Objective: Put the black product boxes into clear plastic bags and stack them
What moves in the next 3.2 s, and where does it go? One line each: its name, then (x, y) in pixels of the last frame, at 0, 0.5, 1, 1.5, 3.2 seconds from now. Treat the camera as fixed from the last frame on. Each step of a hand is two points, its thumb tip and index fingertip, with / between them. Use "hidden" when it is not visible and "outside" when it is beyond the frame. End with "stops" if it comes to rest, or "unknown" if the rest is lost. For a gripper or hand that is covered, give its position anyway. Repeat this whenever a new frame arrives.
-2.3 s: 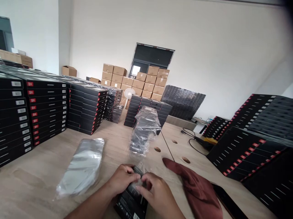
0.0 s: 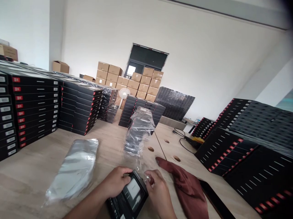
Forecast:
black product box: (129, 197) (131, 195) (131, 192) (140, 180) (145, 182)
clear plastic bag: (141, 168) (144, 167) (143, 164) (149, 158) (146, 177)
left hand: (129, 178)/(134, 171) (131, 176)/(138, 170) (131, 173)/(136, 168) (135, 168)/(136, 161) (136, 197)/(139, 182)
right hand: (149, 179)/(144, 176) (152, 177)/(151, 181) (151, 179)/(150, 183) unknown

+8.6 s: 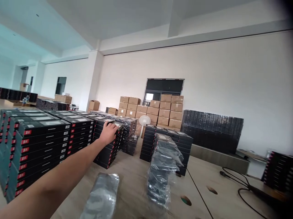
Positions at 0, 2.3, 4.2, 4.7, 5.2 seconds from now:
black product box: (164, 139) (164, 139) hidden (139, 132) (134, 132)
clear plastic bag: (165, 142) (165, 142) hidden (140, 134) (134, 134)
stack of bagged boxes: (162, 172) (162, 172) hidden (136, 153) (130, 152)
black product box: (114, 125) outside hidden hidden outside
clear plastic bag: hidden outside hidden hidden (156, 210)
left hand: (115, 134)/(120, 128) outside unknown

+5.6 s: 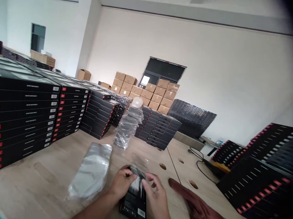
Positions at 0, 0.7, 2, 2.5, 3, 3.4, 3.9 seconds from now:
black product box: (135, 195) (134, 199) (130, 207) (132, 209) (131, 204) (132, 199) (134, 192)
clear plastic bag: (140, 169) (140, 174) (146, 175) (142, 176) (143, 174) (143, 172) (144, 168)
left hand: (137, 175)/(135, 180) (139, 180)/(135, 184) (135, 191)/(137, 184) (135, 196)/(136, 181) (133, 185)/(135, 176) (133, 179)/(135, 170) (133, 172)/(135, 167)
right hand: (145, 180)/(146, 175) (144, 182)/(142, 187) (149, 183)/(147, 183) (148, 181)/(146, 180) (152, 184)/(151, 188) (152, 189)/(150, 191) (152, 181)/(150, 184)

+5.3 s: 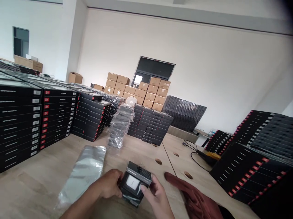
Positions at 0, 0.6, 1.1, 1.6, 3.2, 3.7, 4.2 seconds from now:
black product box: (136, 183) (151, 183) (147, 184) (135, 149) (128, 146) stops
clear plastic bag: (136, 186) (149, 189) (145, 192) (134, 154) (127, 150) stops
black product box: hidden hidden hidden hidden (130, 167) (132, 175) (135, 184)
clear plastic bag: hidden hidden hidden hidden hidden (84, 173) (130, 148)
left hand: (122, 196)/(124, 184) (135, 193)/(131, 193) (141, 205)/(143, 184) (135, 184)/(132, 171) (124, 159)/(131, 159) unknown
right hand: (141, 185)/(141, 175) (161, 174)/(159, 175) (155, 174)/(152, 175) (138, 150)/(136, 157) unknown

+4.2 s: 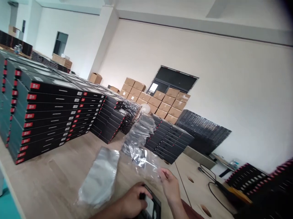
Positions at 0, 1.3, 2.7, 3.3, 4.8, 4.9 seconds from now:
black product box: (150, 206) outside outside outside (143, 218) (143, 218)
clear plastic bag: (146, 162) (152, 196) (161, 195) (158, 196) (156, 188) (156, 188)
left hand: (148, 205)/(153, 200) (153, 202)/(147, 202) outside/(147, 201) (147, 217)/(148, 198) (143, 196)/(148, 191) (143, 194)/(148, 188)
right hand: (159, 168)/(157, 170) (155, 210)/(153, 204) (162, 205)/(157, 205) (163, 205)/(157, 202) (167, 205)/(165, 209) (165, 205)/(164, 210)

